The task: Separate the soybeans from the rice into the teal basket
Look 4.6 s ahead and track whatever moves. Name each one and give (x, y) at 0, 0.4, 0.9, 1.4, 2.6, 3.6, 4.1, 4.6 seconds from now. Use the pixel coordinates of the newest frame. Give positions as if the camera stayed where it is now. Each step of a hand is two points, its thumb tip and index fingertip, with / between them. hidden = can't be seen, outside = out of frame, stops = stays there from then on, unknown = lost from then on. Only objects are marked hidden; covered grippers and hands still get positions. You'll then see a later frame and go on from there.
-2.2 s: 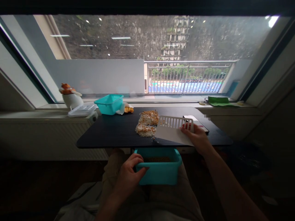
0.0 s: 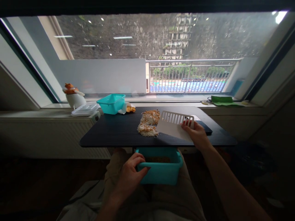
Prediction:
white slotted plastic scraper: (176, 125) (178, 129) (175, 129) (174, 131) (175, 128) (176, 128) (170, 132) (170, 123)
right hand: (181, 124)/(183, 124) (183, 128)/(186, 128) (180, 127)/(182, 127) (180, 128)/(182, 128) (180, 126)/(182, 126) (181, 125)/(184, 126) (177, 130)/(178, 130) (175, 121)/(178, 122)

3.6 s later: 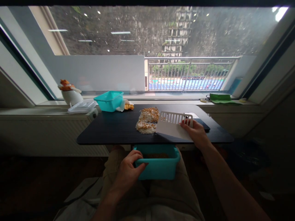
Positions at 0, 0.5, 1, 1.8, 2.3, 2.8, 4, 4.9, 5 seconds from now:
white slotted plastic scraper: (175, 125) (169, 129) (169, 120) (159, 120) (156, 122) (156, 122) (165, 125) (153, 127) (144, 130)
teal plastic basket: (156, 161) (156, 161) (155, 162) (152, 160) (152, 160) (141, 158) (151, 163) (139, 162) (132, 162)
left hand: (144, 161)/(145, 163) (144, 161)/(144, 163) (143, 162)/(143, 165) (141, 160)/(140, 162) (141, 160)/(141, 162) (130, 158)/(130, 159) (137, 163)/(137, 164) (126, 163)/(125, 164) (121, 164)/(120, 166)
right hand: (180, 122)/(183, 123) (176, 127)/(177, 127) (174, 118)/(177, 119) (164, 119)/(166, 120) (162, 120)/(163, 122) (162, 121)/(164, 121) (171, 129)/(172, 126) (158, 131)/(159, 128) (152, 133)/(153, 131)

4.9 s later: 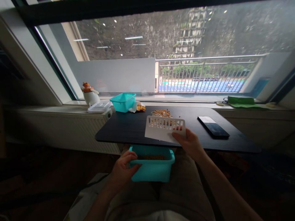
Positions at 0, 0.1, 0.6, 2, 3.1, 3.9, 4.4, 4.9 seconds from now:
white slotted plastic scraper: (165, 129) (157, 131) (179, 132) (173, 128) (171, 131) (168, 131) (172, 127) (172, 127)
teal plastic basket: (151, 163) (144, 162) (159, 165) (158, 163) (156, 162) stops
left hand: (139, 163)/(138, 163) (134, 163)/(133, 165) (146, 163)/(145, 166) (146, 161)/(146, 162) stops
right hand: (172, 134)/(172, 131) (165, 136)/(165, 133) (187, 135)/(189, 132) (179, 131)/(180, 128) (178, 133)/(177, 130) (175, 134)/(175, 131) (178, 129)/(180, 126) (179, 129)/(180, 127)

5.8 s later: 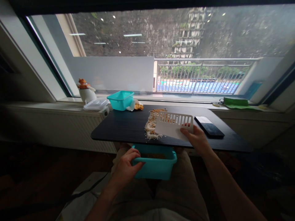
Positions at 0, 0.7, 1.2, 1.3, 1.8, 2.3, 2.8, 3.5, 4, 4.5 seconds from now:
white slotted plastic scraper: (174, 126) (172, 127) (171, 128) (171, 129) (172, 129) (169, 129) (167, 133) (178, 131) (172, 128) (174, 133)
right hand: (180, 128)/(182, 127) (179, 128)/(180, 127) (179, 130)/(179, 128) (179, 131)/(179, 128) (179, 131)/(179, 129) (176, 131)/(177, 128) (175, 135)/(177, 132) (183, 134)/(185, 132) (178, 132)/(180, 130) (180, 137)/(181, 135)

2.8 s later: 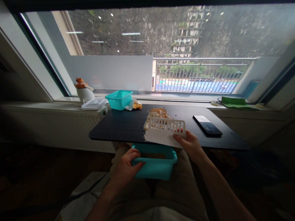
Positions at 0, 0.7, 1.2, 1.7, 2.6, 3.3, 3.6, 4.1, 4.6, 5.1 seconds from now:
white slotted plastic scraper: (166, 132) (177, 130) (170, 128) (172, 132) (173, 128) (174, 130) (176, 136) (162, 134) (167, 132) (172, 131)
right hand: (174, 135)/(175, 131) (182, 134)/(184, 131) (177, 131)/(178, 129) (178, 136)/(180, 134) (180, 131)/(181, 129) (180, 133)/(182, 131) (183, 138)/(185, 136) (169, 138)/(170, 136) unknown

